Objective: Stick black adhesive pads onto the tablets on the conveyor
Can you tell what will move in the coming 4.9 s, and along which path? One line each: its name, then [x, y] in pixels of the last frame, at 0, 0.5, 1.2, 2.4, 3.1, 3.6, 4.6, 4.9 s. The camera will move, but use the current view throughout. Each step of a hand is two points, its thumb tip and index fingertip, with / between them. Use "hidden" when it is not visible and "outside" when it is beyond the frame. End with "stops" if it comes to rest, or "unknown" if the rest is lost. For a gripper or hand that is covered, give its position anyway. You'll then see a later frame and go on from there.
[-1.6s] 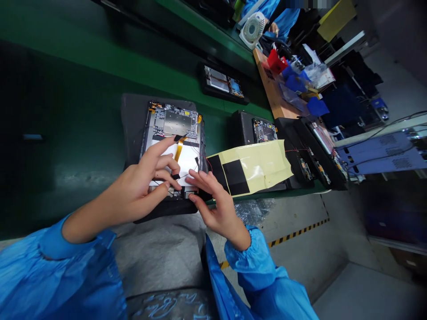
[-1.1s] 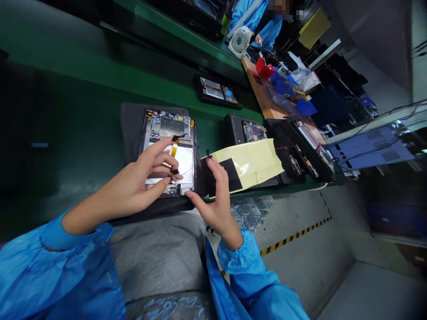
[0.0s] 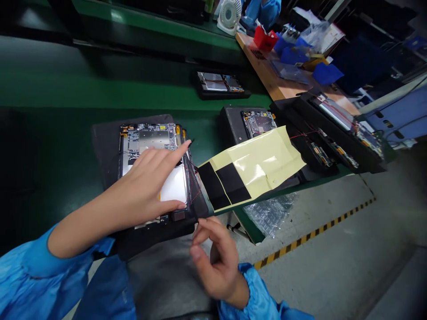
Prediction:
small black tape strip: [190, 142] [210, 142] [213, 144] [201, 155] [205, 162] [194, 175] [199, 178] [194, 191]
left hand: [188, 197]/[188, 143] [195, 195]/[206, 142] [197, 195]/[209, 145] [185, 201]/[197, 156] [180, 195]/[202, 163] [175, 209]/[191, 179] [174, 204]/[196, 179] [164, 212]/[187, 188]
right hand: [192, 248]/[197, 220] [195, 227]/[184, 214] [193, 225]/[180, 213] [194, 225]/[185, 211] [189, 210]/[188, 216] [194, 206]/[191, 208] [186, 227]/[180, 218] [195, 224]/[185, 203]

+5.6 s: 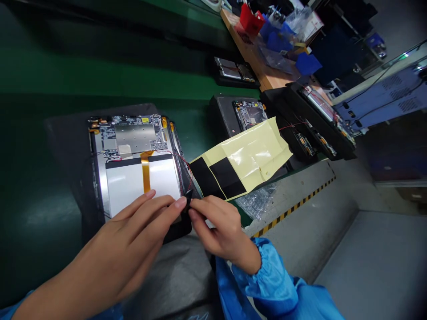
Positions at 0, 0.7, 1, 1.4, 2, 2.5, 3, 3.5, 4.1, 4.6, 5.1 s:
small black tape strip: [187, 196] [177, 204] [177, 225] [263, 143] [186, 171] [182, 168] [181, 168] hidden hidden hidden hidden
left hand: [154, 227]/[182, 203] [152, 228]/[173, 209] [179, 229]/[187, 213] [190, 169]/[206, 146] [180, 152]/[208, 147] [176, 146]/[203, 145] [182, 157]/[209, 155] [175, 157]/[207, 150] [177, 159]/[204, 154] [176, 151]/[207, 129] unknown
right hand: [191, 213]/[180, 211] [185, 214]/[179, 185] [166, 228]/[176, 227] [246, 190]/[280, 153] [191, 194]/[192, 169] [188, 186]/[181, 160] [186, 192]/[183, 163] [176, 168]/[182, 173] [165, 167]/[178, 168] [175, 179]/[172, 172] [191, 176]/[186, 161]

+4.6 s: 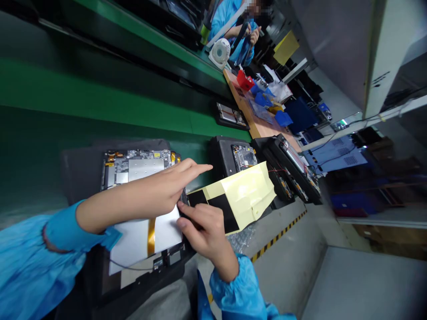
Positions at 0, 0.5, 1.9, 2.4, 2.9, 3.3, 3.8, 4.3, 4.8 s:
open tablet on black foam tray: [231, 116] [231, 116] [238, 115] [226, 128] [202, 153] [161, 198] [154, 210] stops
small wired speaker module: hidden hidden hidden hidden hidden hidden hidden [186, 225] [215, 228]
right hand: [178, 217]/[173, 207] [193, 214]/[186, 195] [227, 81]/[231, 86] unknown

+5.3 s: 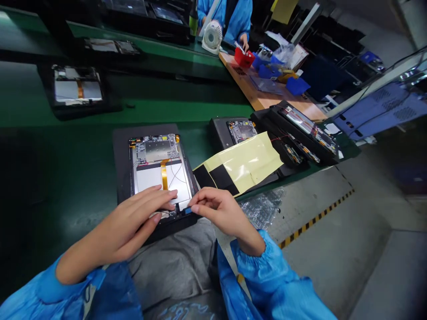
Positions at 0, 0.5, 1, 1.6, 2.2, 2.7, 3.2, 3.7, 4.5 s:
left hand: [153, 212]/[174, 191] [154, 213]/[171, 188] [157, 214]/[174, 188] [157, 214]/[173, 188] [156, 210]/[169, 179] [164, 203]/[177, 201] [182, 192]/[199, 196] [187, 198]/[184, 204] [188, 198]/[187, 202]
right hand: [189, 208]/[191, 208] [189, 209]/[187, 208] [191, 208]/[187, 199] [195, 209]/[186, 202] [180, 197]/[171, 202] [214, 204]/[218, 190] [196, 227]/[197, 207] [213, 222]/[198, 210] [202, 216]/[190, 205]

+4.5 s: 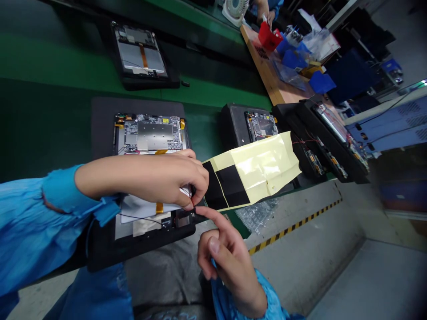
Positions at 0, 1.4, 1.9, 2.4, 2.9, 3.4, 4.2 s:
yellow backing sheet with black pads: [250, 172] [250, 172] [256, 176] [260, 180] [278, 175] stops
black rectangular adhesive pad: [227, 172] [227, 172] [227, 172] [227, 172] [266, 167] [265, 165] [292, 173]
left hand: [188, 203]/[186, 209] [175, 207]/[203, 206] [206, 193]/[207, 193] [246, 164]/[231, 162] [284, 160]/[261, 159] [282, 158]/[258, 156] [285, 157]/[250, 155]
right hand: [206, 237]/[189, 213] [191, 207]/[196, 202] [222, 176]/[214, 171] [251, 171]/[243, 160] [265, 162]/[259, 159] [262, 160]/[258, 157] [308, 172]/[307, 176]

